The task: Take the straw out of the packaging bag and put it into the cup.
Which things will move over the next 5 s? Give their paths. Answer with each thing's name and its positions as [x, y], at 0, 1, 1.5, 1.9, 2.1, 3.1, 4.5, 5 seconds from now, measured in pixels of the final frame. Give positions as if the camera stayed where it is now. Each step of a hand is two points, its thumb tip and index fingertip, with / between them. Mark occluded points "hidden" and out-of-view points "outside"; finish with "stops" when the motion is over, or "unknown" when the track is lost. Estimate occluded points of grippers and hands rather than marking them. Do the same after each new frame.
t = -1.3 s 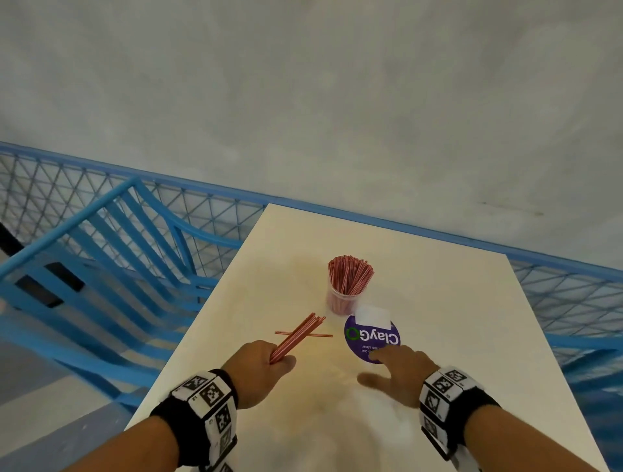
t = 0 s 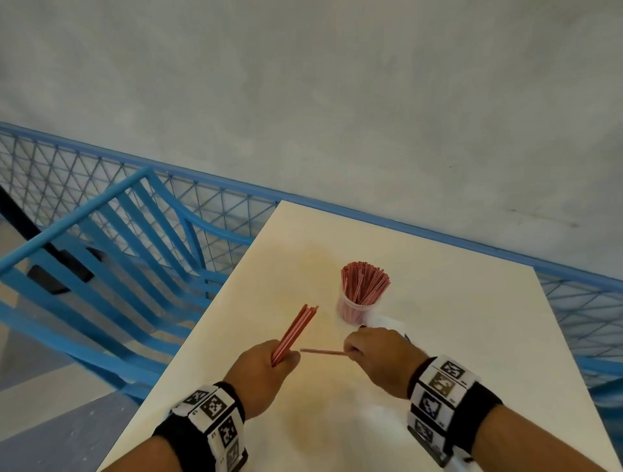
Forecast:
bunch of red straws: [293, 336] [364, 376] [379, 389] [380, 386] [385, 367] [423, 345] [363, 301] [369, 263]
left hand: [298, 349]/[285, 370] [364, 394]/[337, 411] [386, 398]/[362, 415] [399, 391]/[382, 406] [393, 376]/[369, 395] [463, 297]/[441, 345] [389, 292]/[384, 319] [384, 248]/[383, 259]
right hand: [351, 346]/[347, 351] [399, 361]/[400, 349] [386, 352]/[381, 366] [383, 347]/[393, 372] [413, 317]/[401, 332] [367, 421]/[382, 439] [446, 312]/[426, 307] [466, 396]/[443, 370]

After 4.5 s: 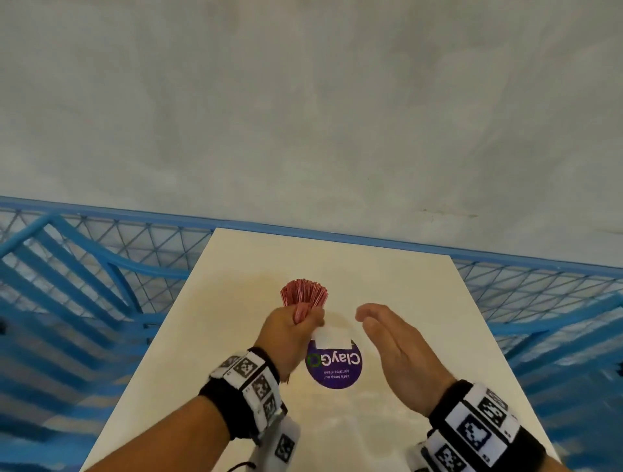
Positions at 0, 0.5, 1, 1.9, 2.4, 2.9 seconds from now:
bunch of red straws: [298, 321] [304, 280] [307, 285] hidden hidden hidden
left hand: [321, 307]/[319, 335] [315, 264]/[317, 274] [317, 282]/[306, 265] [338, 411]/[331, 379] [292, 413]/[294, 404] [201, 431]/[202, 428]
right hand: [367, 318]/[352, 316] [397, 389]/[379, 369] [389, 383]/[381, 370] [411, 413]/[412, 390] [380, 416]/[382, 414] [255, 423]/[259, 389]

